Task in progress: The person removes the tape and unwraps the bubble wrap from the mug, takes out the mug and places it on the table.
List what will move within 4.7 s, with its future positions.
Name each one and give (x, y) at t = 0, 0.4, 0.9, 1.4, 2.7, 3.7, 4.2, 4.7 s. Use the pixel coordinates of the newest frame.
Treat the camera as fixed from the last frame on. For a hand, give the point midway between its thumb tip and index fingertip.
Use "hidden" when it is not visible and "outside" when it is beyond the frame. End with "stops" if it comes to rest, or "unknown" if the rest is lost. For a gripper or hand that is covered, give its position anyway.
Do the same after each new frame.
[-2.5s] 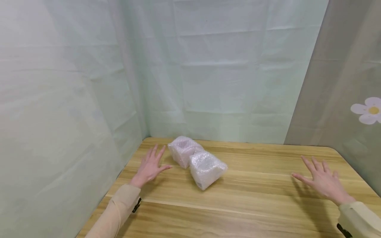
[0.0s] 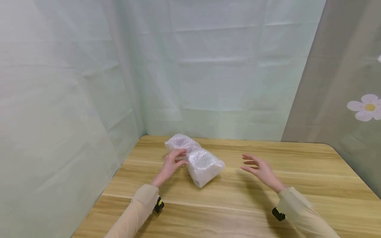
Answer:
clear bubble wrap sheet: (204, 168) (204, 168) (204, 168) (204, 168) (205, 168) (208, 168) (212, 168) (215, 168)
white mug: (203, 167) (203, 167) (203, 167) (203, 167) (203, 166) (207, 167) (211, 167) (214, 168)
left hand: (180, 157) (181, 158) (182, 159) (183, 159) (185, 161) (188, 162) (191, 163) (195, 163)
right hand: (236, 161) (229, 161) (222, 162) (219, 163) (214, 164) (218, 164) (222, 164) (225, 164)

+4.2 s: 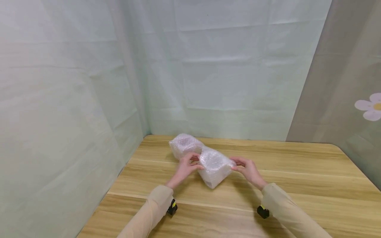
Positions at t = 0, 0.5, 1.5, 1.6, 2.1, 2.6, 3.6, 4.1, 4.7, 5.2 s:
clear bubble wrap sheet: (215, 168) (219, 168) (225, 169) (226, 169) (228, 169) (231, 169) (237, 167) (239, 167) stops
white mug: (214, 167) (218, 167) (223, 168) (224, 168) (227, 168) (230, 168) (236, 166) (238, 166) stops
left hand: (195, 162) (199, 163) (205, 164) (206, 164) (209, 164) (212, 164) (218, 163) (221, 163) stops
right hand: (225, 164) (228, 164) (235, 165) (235, 164) (238, 164) (241, 164) (248, 162) (250, 162) (252, 161) (253, 161)

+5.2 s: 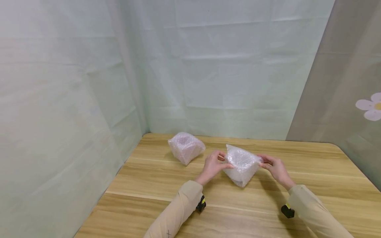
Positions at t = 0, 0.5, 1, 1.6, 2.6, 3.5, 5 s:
right hand: (253, 161) (253, 161) (255, 158) (247, 155) (240, 158) (240, 158) unknown

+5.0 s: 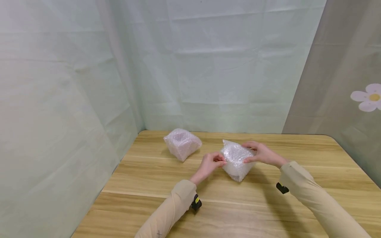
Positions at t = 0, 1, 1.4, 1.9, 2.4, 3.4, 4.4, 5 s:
left hand: (220, 163) (213, 157) (213, 152) (218, 152) stops

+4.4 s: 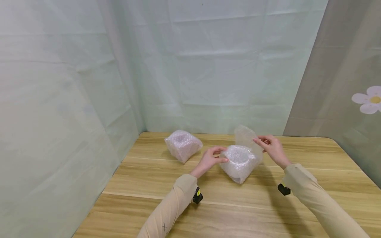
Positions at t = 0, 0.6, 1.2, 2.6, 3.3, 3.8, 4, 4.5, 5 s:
left hand: (221, 155) (221, 155) (221, 155) (221, 155) (222, 155) (222, 153) (221, 152) (216, 149) (214, 148)
right hand: (249, 140) (255, 141) (259, 144) (243, 158) stops

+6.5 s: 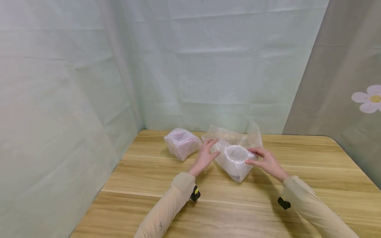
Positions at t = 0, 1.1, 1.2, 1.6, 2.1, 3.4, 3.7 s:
left hand: (213, 146) (225, 154) stops
right hand: (241, 157) (242, 157) (242, 157) (242, 156) (240, 150) (243, 148) (253, 152)

